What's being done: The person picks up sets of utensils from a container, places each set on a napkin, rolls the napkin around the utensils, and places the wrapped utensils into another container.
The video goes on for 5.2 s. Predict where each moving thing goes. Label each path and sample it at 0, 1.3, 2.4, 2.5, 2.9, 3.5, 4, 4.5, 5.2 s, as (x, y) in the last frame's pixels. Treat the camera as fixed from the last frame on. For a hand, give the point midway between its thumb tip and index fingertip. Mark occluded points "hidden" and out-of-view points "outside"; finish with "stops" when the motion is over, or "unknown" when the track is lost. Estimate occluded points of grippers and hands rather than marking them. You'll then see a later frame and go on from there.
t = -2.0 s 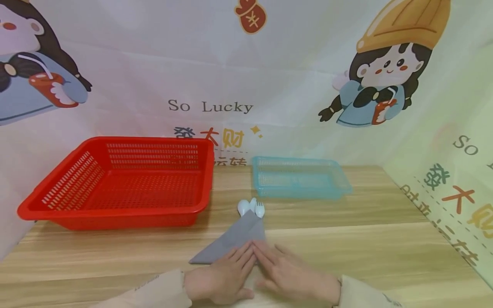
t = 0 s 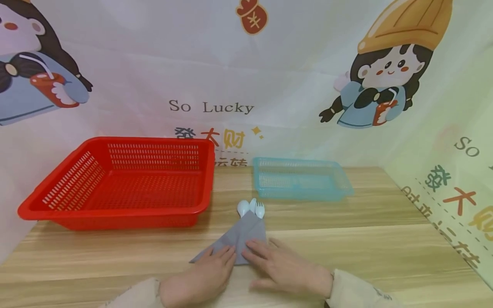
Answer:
left hand: (230, 259) (230, 247) (231, 250) (231, 250) (234, 248) (235, 249) (237, 248) (238, 249) (246, 248)
right hand: (240, 258) (238, 257) (241, 256) (242, 257) (242, 256) (244, 256) (243, 256) (251, 251) (254, 244)

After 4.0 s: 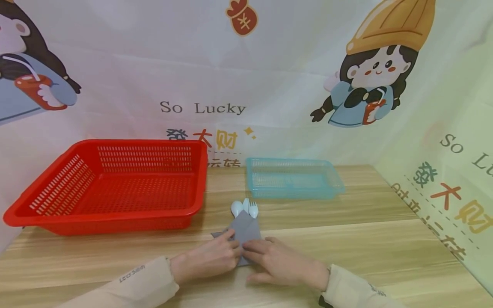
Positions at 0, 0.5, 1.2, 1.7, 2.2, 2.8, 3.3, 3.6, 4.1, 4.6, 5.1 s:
left hand: (231, 249) (232, 250) (240, 248) (244, 222) (242, 233) (248, 239) (246, 232) (244, 233) (243, 237) (236, 260) (239, 257)
right hand: (238, 257) (245, 252) (248, 244) (247, 248) (246, 249) (249, 240) (254, 247) (258, 250) stops

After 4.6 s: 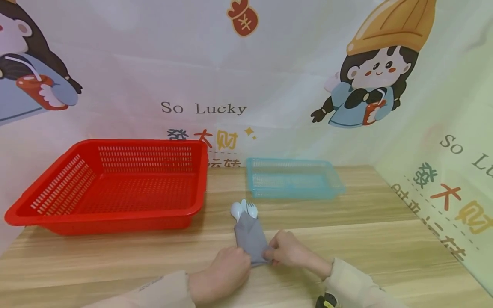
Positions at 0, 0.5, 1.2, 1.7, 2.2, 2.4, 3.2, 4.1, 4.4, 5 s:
gray napkin bundle with pale plastic utensils: (250, 235) (250, 234) (251, 235) (251, 235) (252, 235) (251, 235) (248, 235) (247, 232) (247, 229) (251, 197)
left hand: (237, 260) (239, 257) (233, 255) (238, 258) (240, 239) (240, 239) (237, 242) (235, 242) (236, 238) (239, 209)
right hand: (260, 251) (261, 251) (262, 252) (258, 245) (251, 236) (251, 236) (250, 238) (244, 235) (244, 230) (247, 208)

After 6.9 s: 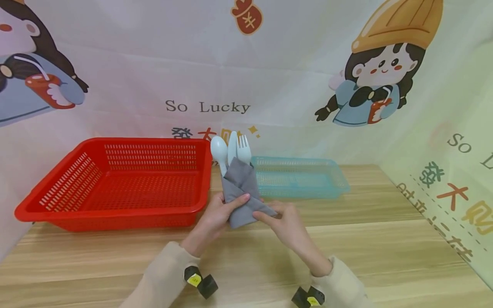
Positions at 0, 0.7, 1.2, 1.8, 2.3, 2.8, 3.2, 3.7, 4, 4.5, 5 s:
right hand: (248, 210) (246, 209) (249, 204) (238, 207) (238, 204) (256, 196) (244, 203) (249, 201) (250, 201) (246, 204) (240, 207)

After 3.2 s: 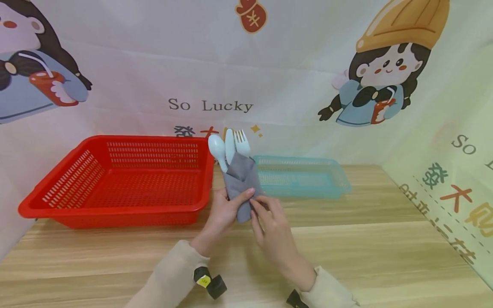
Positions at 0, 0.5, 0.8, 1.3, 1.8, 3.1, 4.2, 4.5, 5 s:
gray napkin bundle with pale plastic utensils: (241, 177) (242, 179) (242, 180) (242, 180) (248, 185) (247, 179) (244, 181) (243, 181) (241, 186)
left hand: (246, 185) (243, 186) (243, 187) (243, 189) (248, 195) (245, 198) (243, 199) stops

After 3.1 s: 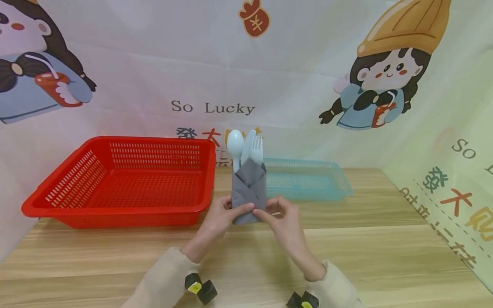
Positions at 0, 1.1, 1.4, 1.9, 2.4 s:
gray napkin bundle with pale plastic utensils: (249, 181) (245, 182) (244, 182) (242, 188) (233, 183)
left hand: (246, 199) (244, 201) (243, 200) (241, 203) (230, 196)

